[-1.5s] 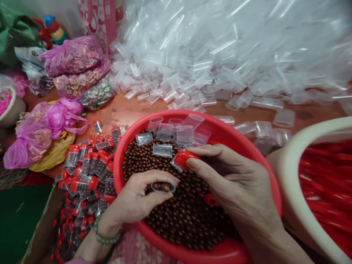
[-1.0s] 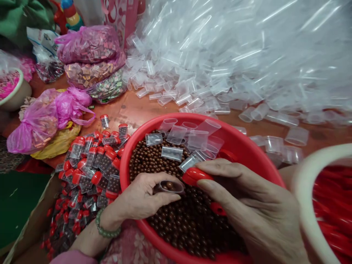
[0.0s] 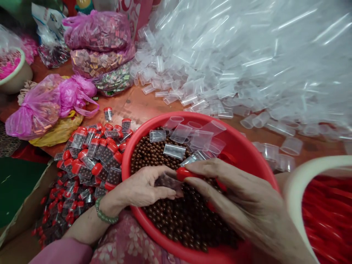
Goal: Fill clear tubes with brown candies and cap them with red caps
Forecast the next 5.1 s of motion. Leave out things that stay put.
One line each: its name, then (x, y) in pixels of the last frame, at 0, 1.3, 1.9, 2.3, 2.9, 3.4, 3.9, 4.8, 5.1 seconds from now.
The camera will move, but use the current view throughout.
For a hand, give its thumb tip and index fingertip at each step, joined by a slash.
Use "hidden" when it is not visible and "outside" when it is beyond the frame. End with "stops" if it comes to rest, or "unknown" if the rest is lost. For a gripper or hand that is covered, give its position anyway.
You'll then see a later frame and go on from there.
clear plastic tube: (168, 183) (169, 179) (162, 178) (164, 176) (159, 172) (161, 171) (162, 173) (158, 172) (159, 171)
red cap: (187, 174) (195, 165) (176, 172) (169, 164) (163, 161) (164, 163) (168, 165) (165, 165) (164, 164)
left hand: (183, 197)/(187, 186) (181, 185)/(188, 182) (189, 189)/(192, 186) (188, 187)/(175, 184) (175, 176)/(171, 185) (174, 176)/(167, 189) (178, 180)/(170, 186) (178, 175)/(168, 185) (175, 173)/(168, 185)
right hand: (188, 179)/(184, 175) (191, 167)/(198, 158) (177, 177)/(177, 172) (169, 166)/(170, 163) (152, 189)/(164, 156) (156, 180)/(161, 158) (165, 183)/(165, 164) (156, 190)/(163, 160) (158, 181)/(161, 161)

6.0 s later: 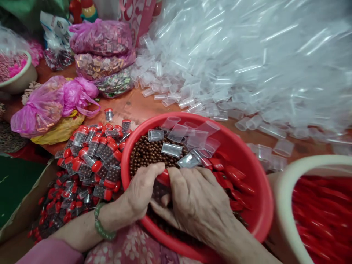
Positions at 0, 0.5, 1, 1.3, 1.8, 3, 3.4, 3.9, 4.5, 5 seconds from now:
red cap: (164, 177) (133, 213) hidden hidden hidden hidden hidden hidden hidden hidden
clear plastic tube: (172, 150) (172, 150) (167, 150) (155, 163) hidden (172, 184) (177, 189) (167, 183) (159, 172) (164, 176)
red cap: hidden (220, 203) (220, 203) (220, 203) (220, 203) hidden (221, 187) (206, 188) (190, 189) (181, 190)
left hand: (161, 165)/(162, 179) (129, 206)/(131, 226) (77, 198)/(77, 194) (108, 192)/(114, 184) (166, 193)/(169, 184) (180, 196)/(181, 189) (183, 199)/(184, 191) (181, 194)/(177, 187) (177, 180)/(167, 176) (183, 184)/(168, 180)
right hand: (156, 189)/(161, 174) (158, 206)/(154, 188) (167, 154)/(166, 146) (153, 168)/(151, 161) (163, 178)/(166, 181) unknown

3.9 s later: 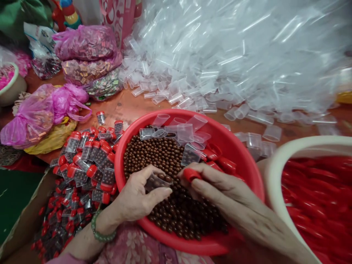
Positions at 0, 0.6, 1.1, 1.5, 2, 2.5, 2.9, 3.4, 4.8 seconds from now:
clear plastic tube: (158, 181) (150, 171) (154, 175) (150, 174) (154, 179) (156, 175) (153, 178) (153, 177) (160, 191)
red cap: (197, 182) (182, 185) (173, 187) (164, 184) (160, 170) (183, 166) (158, 168) (159, 169) (168, 185)
left hand: (172, 191)/(169, 184) (168, 178)/(158, 174) (172, 181)/(160, 178) (170, 181)/(159, 177) (173, 187)/(172, 180) (169, 184)/(165, 178) (174, 186)/(174, 173) (174, 188)/(175, 180) (173, 202)/(168, 194)

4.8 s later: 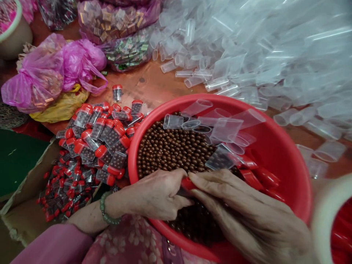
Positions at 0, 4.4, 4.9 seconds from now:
clear plastic tube: (221, 159) (174, 161) (190, 170)
left hand: (190, 203)/(184, 193) (185, 165)/(183, 164) (201, 183)/(206, 172)
right hand: (197, 190)/(186, 186) (209, 184)/(196, 172) unknown

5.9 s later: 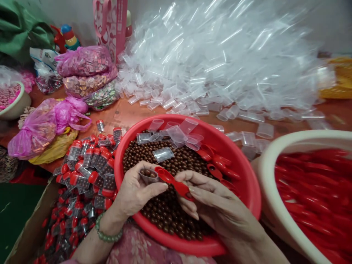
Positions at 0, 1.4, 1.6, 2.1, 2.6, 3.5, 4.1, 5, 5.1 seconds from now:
clear plastic tube: (149, 176) (150, 176) (151, 177) (151, 177) (154, 185) (157, 180) (157, 179) (155, 182) (153, 180)
red cap: (175, 183) (171, 198) (172, 192) (166, 178) (175, 166) (165, 167) (167, 164) (157, 174) (155, 172)
left hand: (174, 185)/(160, 175) (167, 184)/(163, 164) (165, 192)/(161, 164) (167, 181)/(163, 174) (136, 155)/(171, 174) (166, 188)/(174, 185) (166, 185)/(173, 183) (168, 188)/(165, 189) (167, 186)/(164, 188)
right hand: (188, 185)/(174, 181) (166, 198)/(161, 199) (169, 193)/(166, 194) (167, 177)/(162, 175) (173, 170)/(171, 162) (165, 171)/(160, 169) (166, 167)/(163, 163) (157, 187)/(155, 176) (149, 197)/(151, 170)

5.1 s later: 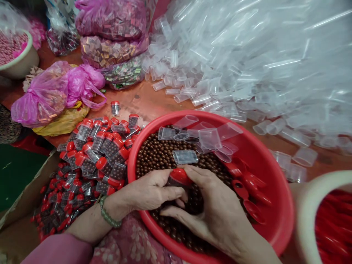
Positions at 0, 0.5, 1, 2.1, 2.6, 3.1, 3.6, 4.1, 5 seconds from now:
clear plastic tube: (175, 184) (173, 186) (176, 183) (190, 201) (192, 205) (198, 209) (193, 207) (191, 203) (194, 200)
red cap: (181, 175) (177, 178) (179, 175) (202, 196) (204, 199) (208, 204) (203, 200) (201, 192) (191, 182)
left hand: (198, 197)/(188, 195) (207, 199)/(198, 203) (200, 198)/(193, 196) (217, 212)/(205, 218) (215, 218)/(209, 220) (217, 229)/(206, 219) (206, 222)/(200, 202) (200, 209)/(194, 184) (195, 198)/(194, 175)
right hand: (166, 200)/(176, 173) (168, 192)/(171, 171) (170, 192)/(175, 166) unknown

